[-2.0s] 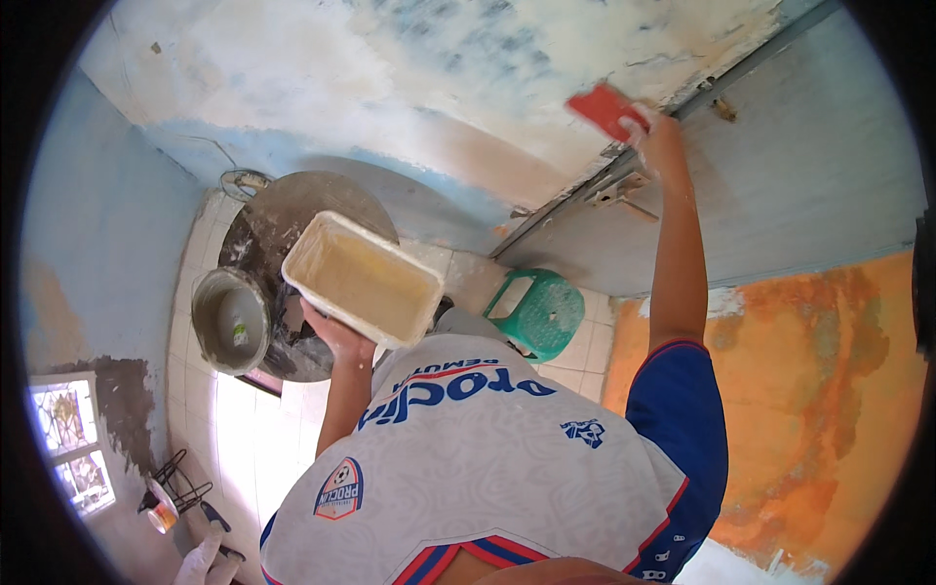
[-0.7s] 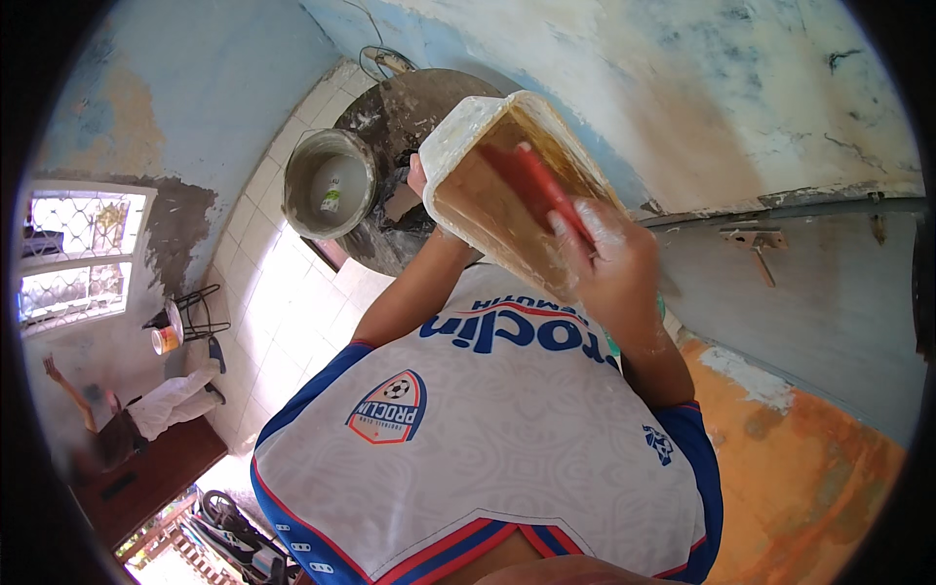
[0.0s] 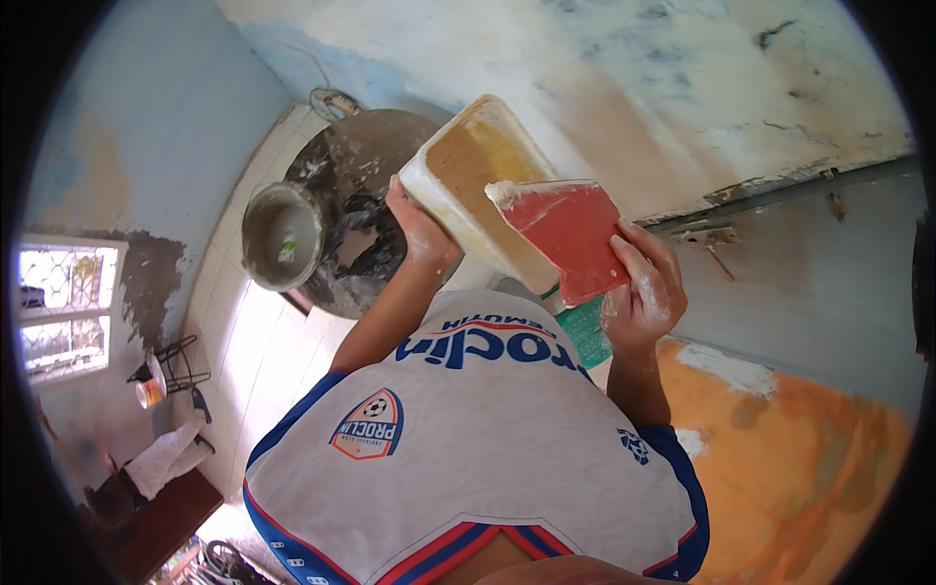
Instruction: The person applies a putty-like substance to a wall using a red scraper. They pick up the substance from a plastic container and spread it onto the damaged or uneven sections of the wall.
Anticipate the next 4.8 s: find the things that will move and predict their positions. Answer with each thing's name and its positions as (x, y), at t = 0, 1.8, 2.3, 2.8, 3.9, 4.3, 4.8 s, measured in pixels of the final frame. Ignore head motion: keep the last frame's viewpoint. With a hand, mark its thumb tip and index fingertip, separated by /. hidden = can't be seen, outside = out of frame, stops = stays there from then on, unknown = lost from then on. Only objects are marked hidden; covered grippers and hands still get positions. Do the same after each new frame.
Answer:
red plastic scraper: (569, 231) (726, 175) (713, 177) (695, 180) (711, 160) (732, 164) (773, 186)
white rectangular putty container: (486, 187) hidden hidden (521, 160) (524, 152) (519, 150) (516, 146)
right hand: (616, 262)/(614, 236) (738, 202)/(737, 197) (726, 199)/(726, 195) (718, 200)/(716, 196) (732, 184)/(736, 182) (753, 189)/(751, 186) (772, 200)/(772, 198)

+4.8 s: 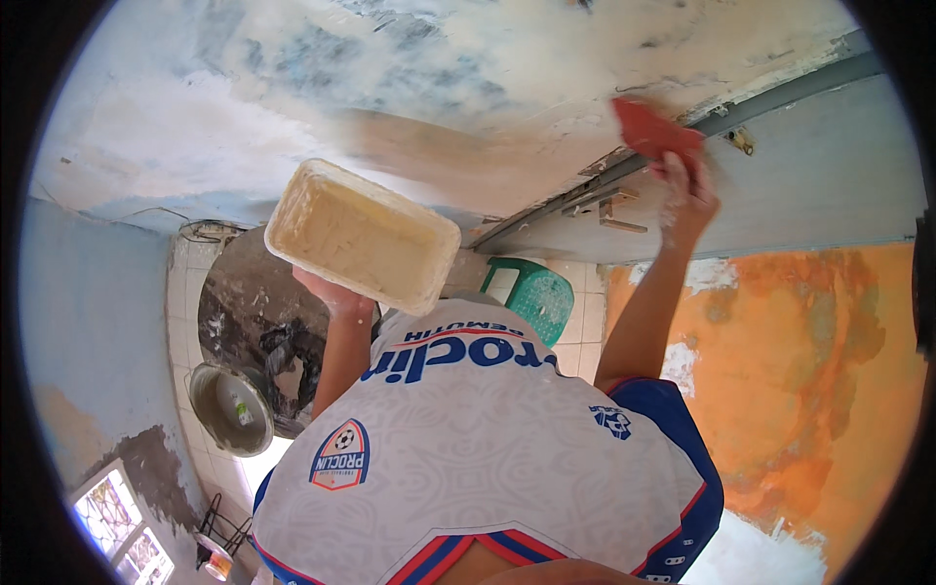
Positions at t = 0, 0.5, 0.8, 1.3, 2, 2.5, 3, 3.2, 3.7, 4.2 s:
red plastic scraper: (655, 136) (687, 135) (603, 124) (567, 130) (539, 142) (566, 124) (534, 155) (493, 144) (571, 122) (556, 129)
white rectangular putty container: (363, 237) (364, 241) (364, 244) (349, 271) (368, 313) (368, 312) (373, 309) (374, 305) (373, 296) (377, 271)
left hand: (286, 254)/(318, 206) (294, 255)/(320, 210) (300, 259)/(323, 213) (288, 304)/(306, 249) (313, 345)/(325, 300) (314, 346)/(325, 299) (317, 342)/(326, 294) (316, 339)/(328, 291) (313, 324)/(328, 276) (311, 293)/(332, 247)
right hand: (659, 155)/(658, 148) (679, 161)/(681, 153) (631, 151)/(629, 148) (586, 157)/(588, 152) (551, 182)/(550, 179) (563, 167)/(566, 157) (543, 182)/(542, 175) (523, 157)/(526, 152) (594, 150)/(598, 142) (584, 148)/(587, 141)

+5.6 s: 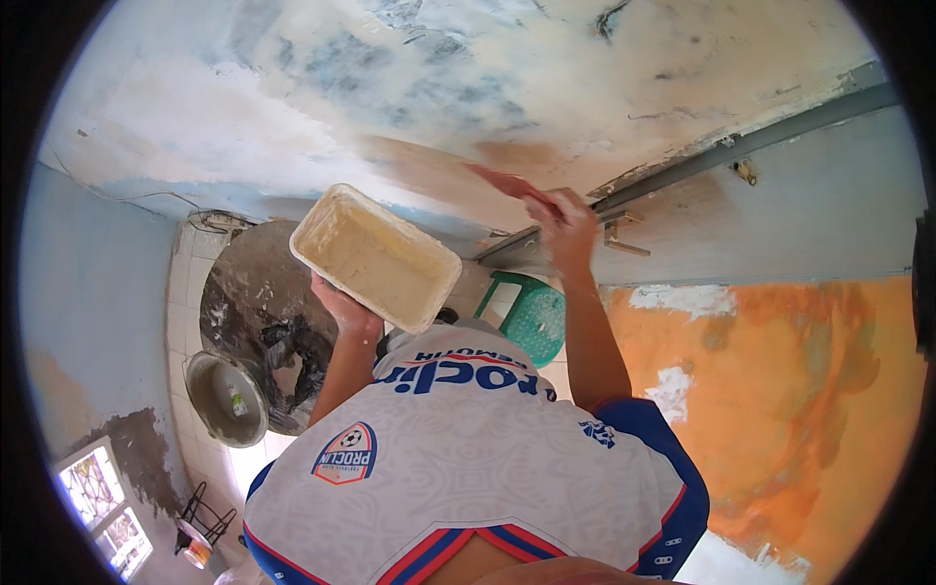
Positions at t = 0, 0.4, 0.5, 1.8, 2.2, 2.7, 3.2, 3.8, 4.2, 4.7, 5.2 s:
red plastic scraper: (515, 187) (620, 167) (527, 187) (560, 151) (487, 175) (493, 184) (577, 162) (609, 155) (700, 158) (703, 155) (662, 152)
white rectangular putty container: (376, 259) (370, 253) (371, 251) (371, 266) (374, 265) (364, 270) (371, 270) (358, 272) (362, 268) (369, 272) (388, 287)
left hand: (318, 262)/(341, 231) (317, 253)/(342, 223) (322, 252)/(348, 224) (338, 263)/(363, 244) (338, 261)/(363, 242) (333, 266)/(354, 246) (334, 266)/(356, 247) (323, 270)/(350, 248) (323, 271)/(352, 245) (336, 275)/(365, 246) (346, 292)/(372, 264)
right hand: (544, 197)/(547, 193) (618, 199)/(623, 193) (560, 196)/(565, 193) (591, 179)/(592, 177) (520, 189)/(525, 186) (524, 194)/(527, 189) (579, 194)/(580, 189) (614, 194)/(619, 186) (694, 189)/(695, 181) (705, 181)/(708, 169) (683, 178)/(685, 159)

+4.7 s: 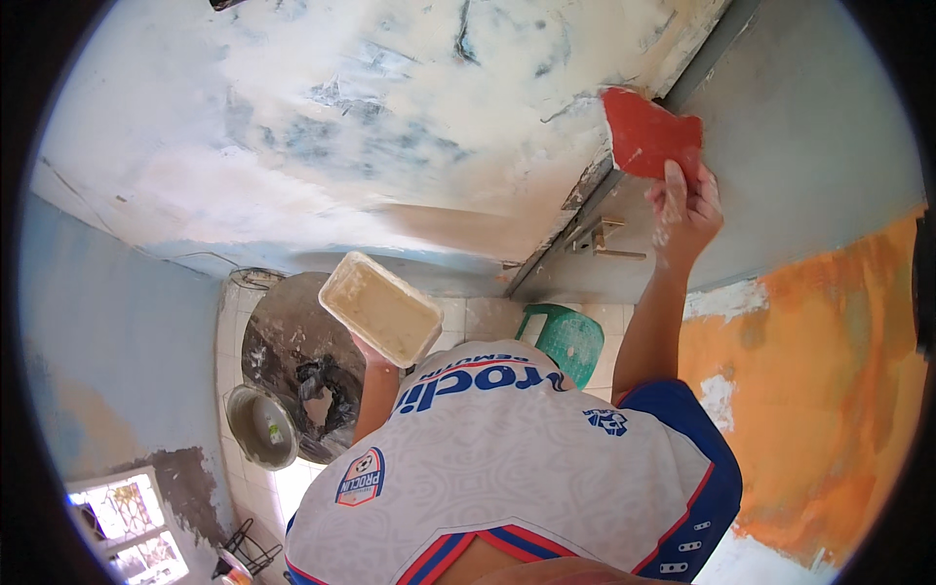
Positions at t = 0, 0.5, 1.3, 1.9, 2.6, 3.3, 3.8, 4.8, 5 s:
red plastic scraper: (651, 137) (604, 147) (581, 140) (568, 144) (530, 171) (645, 122) (446, 218) (509, 229) (487, 242)
white rectangular putty container: (380, 309) (397, 321) (407, 317) (406, 320) (410, 309) (404, 315) (382, 333) (393, 286) (391, 281)
left hand: (350, 312)/(376, 286) (359, 326)/(381, 300) (369, 320)/(390, 295) (365, 323)/(390, 298) (369, 316)/(392, 288) (359, 329)/(382, 301) (345, 350)/(361, 320) (333, 292)/(355, 261) (328, 284)/(350, 251)
right hand: (657, 162)/(662, 150) (631, 166)/(634, 147) (616, 151)/(620, 137) (598, 162)/(600, 148) (561, 180)/(562, 171) (647, 158)/(652, 151) (465, 230)/(470, 228) (531, 254)/(536, 240) (529, 251)/(522, 241)

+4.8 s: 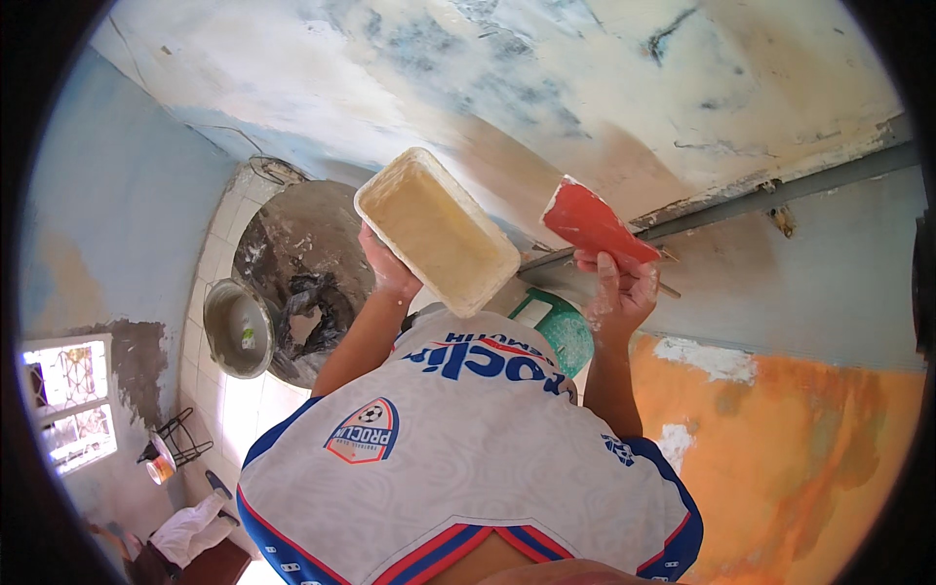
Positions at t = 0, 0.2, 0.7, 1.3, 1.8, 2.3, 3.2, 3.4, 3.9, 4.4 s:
red plastic scraper: (592, 225) (572, 231) (602, 235) (441, 253) (447, 254) (459, 246) (596, 231) (605, 215) (531, 244) (521, 227)
white rectangular putty container: (436, 231) (441, 226) (462, 236) (456, 248) (453, 248) (450, 252) (457, 222) (458, 224) (462, 227) (435, 252)
left hand: (370, 216)/(404, 191) (371, 207)/(406, 180) (372, 212)/(415, 184) (373, 221)/(418, 199) (371, 220)/(417, 196) (367, 219)/(412, 194) (380, 197)/(420, 169) (393, 201)/(432, 177) (392, 207)/(431, 187) (370, 241)/(404, 218)
right hand: (604, 259)/(614, 248) (608, 257)/(610, 246) (614, 280)/(625, 265) (475, 269)/(478, 251) (477, 273)/(481, 254) (481, 269)/(485, 250) (610, 267)/(619, 256) (621, 249)/(629, 238) (569, 266)/(570, 253) (552, 249)/(556, 238)

